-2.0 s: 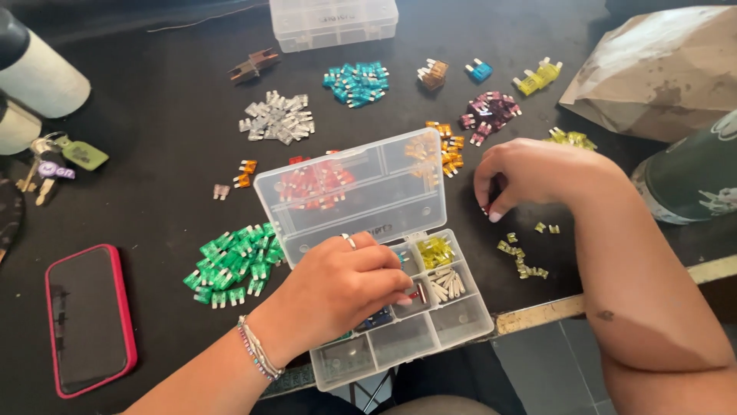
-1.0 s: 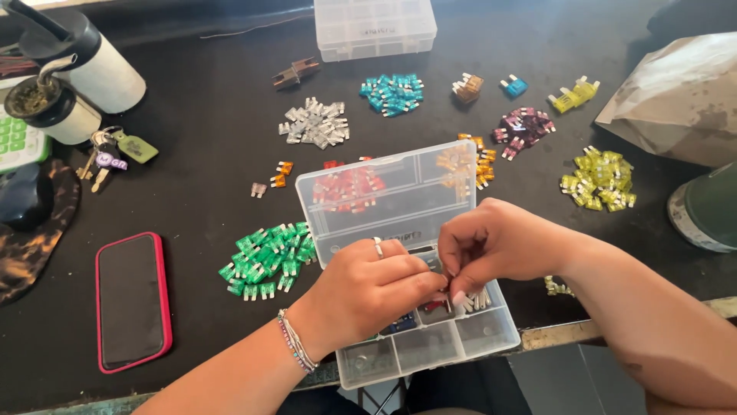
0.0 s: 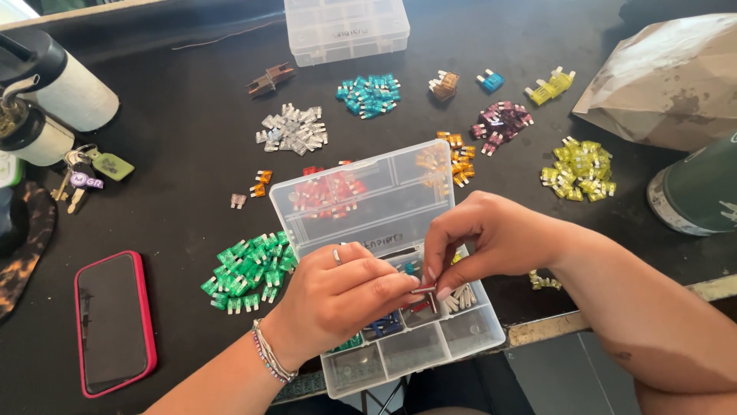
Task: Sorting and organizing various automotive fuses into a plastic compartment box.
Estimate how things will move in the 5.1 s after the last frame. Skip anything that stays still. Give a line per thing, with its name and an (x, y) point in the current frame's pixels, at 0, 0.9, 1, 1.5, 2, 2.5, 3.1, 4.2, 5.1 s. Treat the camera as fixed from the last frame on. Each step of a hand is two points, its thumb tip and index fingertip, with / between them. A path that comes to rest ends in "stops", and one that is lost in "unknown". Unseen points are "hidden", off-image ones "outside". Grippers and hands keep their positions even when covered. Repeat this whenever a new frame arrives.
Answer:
small red fuse: hidden (495, 213) (491, 215) (451, 269) (424, 286) (425, 289) (423, 289) hidden hidden
left hand: (418, 296)/(411, 283) (421, 306)/(404, 308) (420, 302)/(402, 308) (422, 295)/(422, 280) (411, 287)/(406, 286) (412, 292)/(408, 287) (415, 292)/(406, 287) (385, 257)/(381, 248) (411, 325)/(400, 316)
right hand: (439, 298)/(437, 278) (510, 224)/(497, 216) (503, 216)/(499, 212) (459, 266)/(454, 266) (439, 290)/(428, 282) (436, 291)/(426, 286) (436, 289)/(427, 284) (438, 216)/(438, 208) (564, 251)/(566, 230)

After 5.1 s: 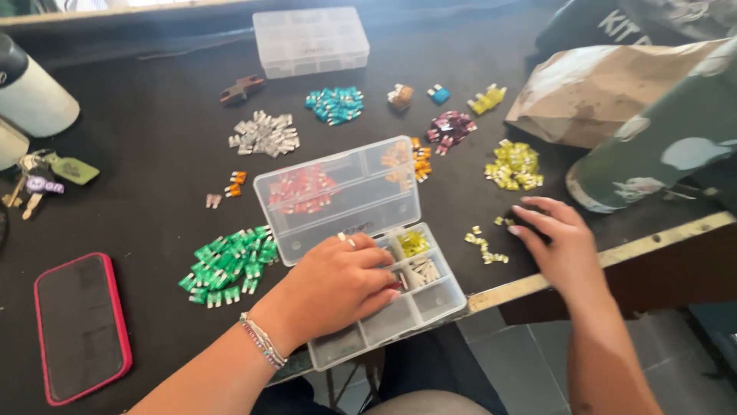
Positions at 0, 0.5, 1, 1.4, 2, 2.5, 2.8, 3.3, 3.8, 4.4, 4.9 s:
clear plastic compartment box: (362, 254) (384, 230) (396, 228) (387, 228) (397, 222) stops
yellow mini fuse: (509, 221) (509, 217) (481, 265) (419, 275) (404, 281) (392, 286) (385, 290) (387, 297) hidden hidden hidden
yellow mini fuse: hidden hidden hidden hidden hidden hidden hidden (481, 230) (489, 257) (418, 286) hidden
left hand: (396, 292)/(385, 288) (424, 276)/(417, 260) (413, 279)/(416, 272) (399, 282)/(414, 275) (384, 267)/(382, 289) (381, 289)/(380, 287) (381, 288)/(391, 281) (382, 289)/(380, 291) (391, 306)/(384, 299) (398, 279)/(416, 281) (381, 283)/(385, 308)
right hand: (515, 227)/(515, 210) (513, 221)/(510, 217) (495, 266)/(481, 267) (423, 274)/(419, 274) (499, 223)/(498, 204) (487, 236)/(485, 224) (488, 236)/(483, 229) (492, 234)/(483, 227) (491, 256)/(490, 255) (423, 287)/(418, 291) (477, 245)/(474, 234)

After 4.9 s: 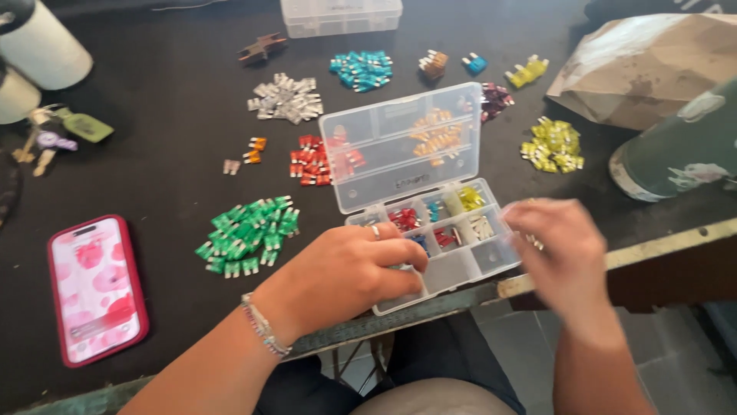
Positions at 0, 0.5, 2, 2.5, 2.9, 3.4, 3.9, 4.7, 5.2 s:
yellow mini fuse: hidden hidden hidden hidden (512, 212) (499, 230) (426, 264) (406, 292) hidden
left hand: (404, 266)/(407, 291) (416, 284)/(397, 286) (398, 291)/(371, 299) (396, 266)/(376, 283) (392, 260)/(378, 281) (417, 261)/(411, 256) (396, 238)/(419, 256) (389, 271)/(376, 294) (386, 239)/(394, 263)
right hand: (506, 231)/(504, 219) (534, 201)/(531, 198) (531, 218)/(524, 204) (527, 211)/(518, 204) (519, 220)/(516, 208) (509, 224)/(498, 223) (437, 262)/(432, 263) (541, 207)/(532, 200) (533, 210)/(535, 208)

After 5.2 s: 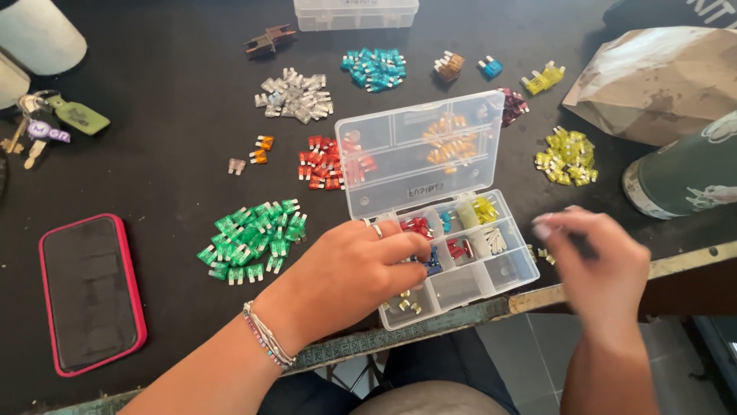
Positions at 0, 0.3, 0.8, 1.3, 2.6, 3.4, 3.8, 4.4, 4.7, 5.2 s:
yellow mini fuse: (537, 226) (441, 275) (436, 285) (417, 303) hidden hidden hidden hidden hidden hidden
yellow mini fuse: hidden hidden hidden hidden (533, 227) (435, 290) (424, 306) hidden hidden hidden
yellow mini fuse: hidden hidden hidden hidden hidden hidden hidden (523, 232) (526, 232) (484, 295)
left hand: (395, 253)/(403, 278) (431, 276)/(421, 279) (424, 266)/(412, 281) (398, 280)/(386, 302) (405, 274)/(400, 290) (435, 297)/(416, 289) (421, 305)/(392, 304) (419, 302)/(391, 302) (425, 298)/(394, 300) (453, 301)/(446, 292)
right hand: (544, 225)/(546, 223) (444, 279)/(449, 269) (443, 289)/(465, 288) (532, 230)/(536, 219) (540, 223)/(540, 227) (443, 294)/(465, 308) (544, 239)/(544, 223) (525, 242)/(526, 229) (533, 235)/(531, 232) (490, 297)/(510, 284)

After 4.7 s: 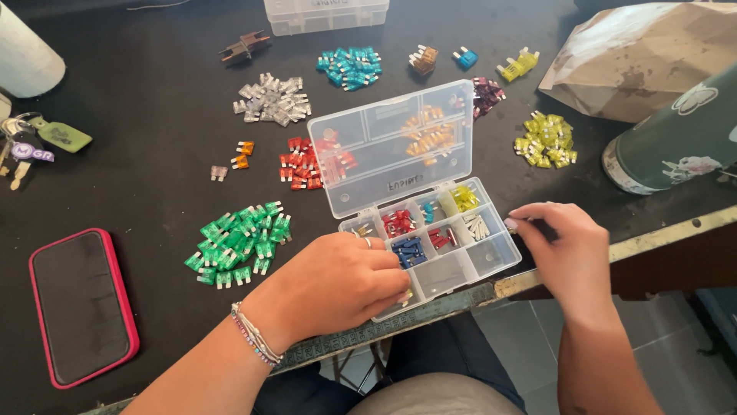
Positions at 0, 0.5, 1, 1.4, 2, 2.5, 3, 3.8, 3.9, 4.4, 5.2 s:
yellow mini fuse: (508, 219) (464, 282) (439, 299) (403, 296) hidden hidden hidden hidden hidden hidden hidden
yellow mini fuse: hidden hidden hidden hidden (523, 224) (425, 284) (409, 294) (405, 291) (403, 292) hidden hidden
yellow mini fuse: hidden hidden hidden hidden hidden (526, 233) (526, 233) (522, 230) (522, 230) (456, 282) (419, 275)
left hand: (406, 290)/(376, 294) (429, 290)/(422, 282) (420, 292)/(439, 293) (396, 287)/(376, 297) (405, 265)/(391, 271) (423, 290)/(414, 274) (412, 291)/(408, 293) (401, 292)/(394, 296) (397, 294)/(391, 293) (426, 295)/(441, 279) (419, 284)/(424, 271)
right hand: (514, 222)/(513, 219) (470, 284)/(488, 270) (440, 302)/(457, 288) (530, 225)/(524, 211) (534, 222)/(530, 220) (429, 294)/(444, 262) (410, 300)/(417, 288) (527, 236)/(524, 231) (528, 234)/(525, 231) (464, 282)/(476, 260) (434, 283)/(445, 263)

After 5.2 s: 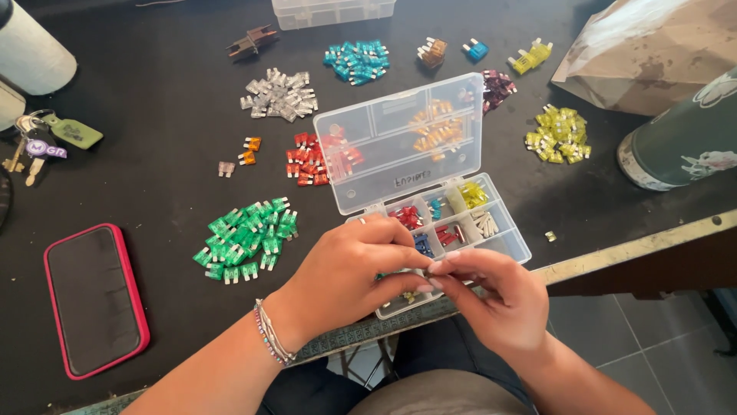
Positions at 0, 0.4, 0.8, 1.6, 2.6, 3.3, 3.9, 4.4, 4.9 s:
clear plastic compartment box: (419, 199) (419, 199) (419, 199) (419, 199) (418, 201) (450, 237) (439, 239) stops
yellow mini fuse: (425, 273) (427, 274) (407, 282) hidden hidden hidden hidden hidden hidden
yellow mini fuse: (550, 236) (550, 236) (542, 240) (526, 248) hidden hidden hidden hidden hidden
left hand: (425, 282)/(430, 269) (424, 277)/(428, 270) (408, 275)/(395, 279) (420, 279)/(406, 278) (339, 168)/(311, 110) (438, 296)/(450, 276) (412, 316)/(436, 291) (412, 317)/(437, 293) (420, 310)/(411, 262)
right hand: (441, 281)/(452, 260) (438, 285)/(458, 257) (528, 232)/(544, 213) (531, 251)/(532, 247) (455, 290)/(464, 257) (497, 271)/(524, 201) (497, 272)/(500, 238) stops

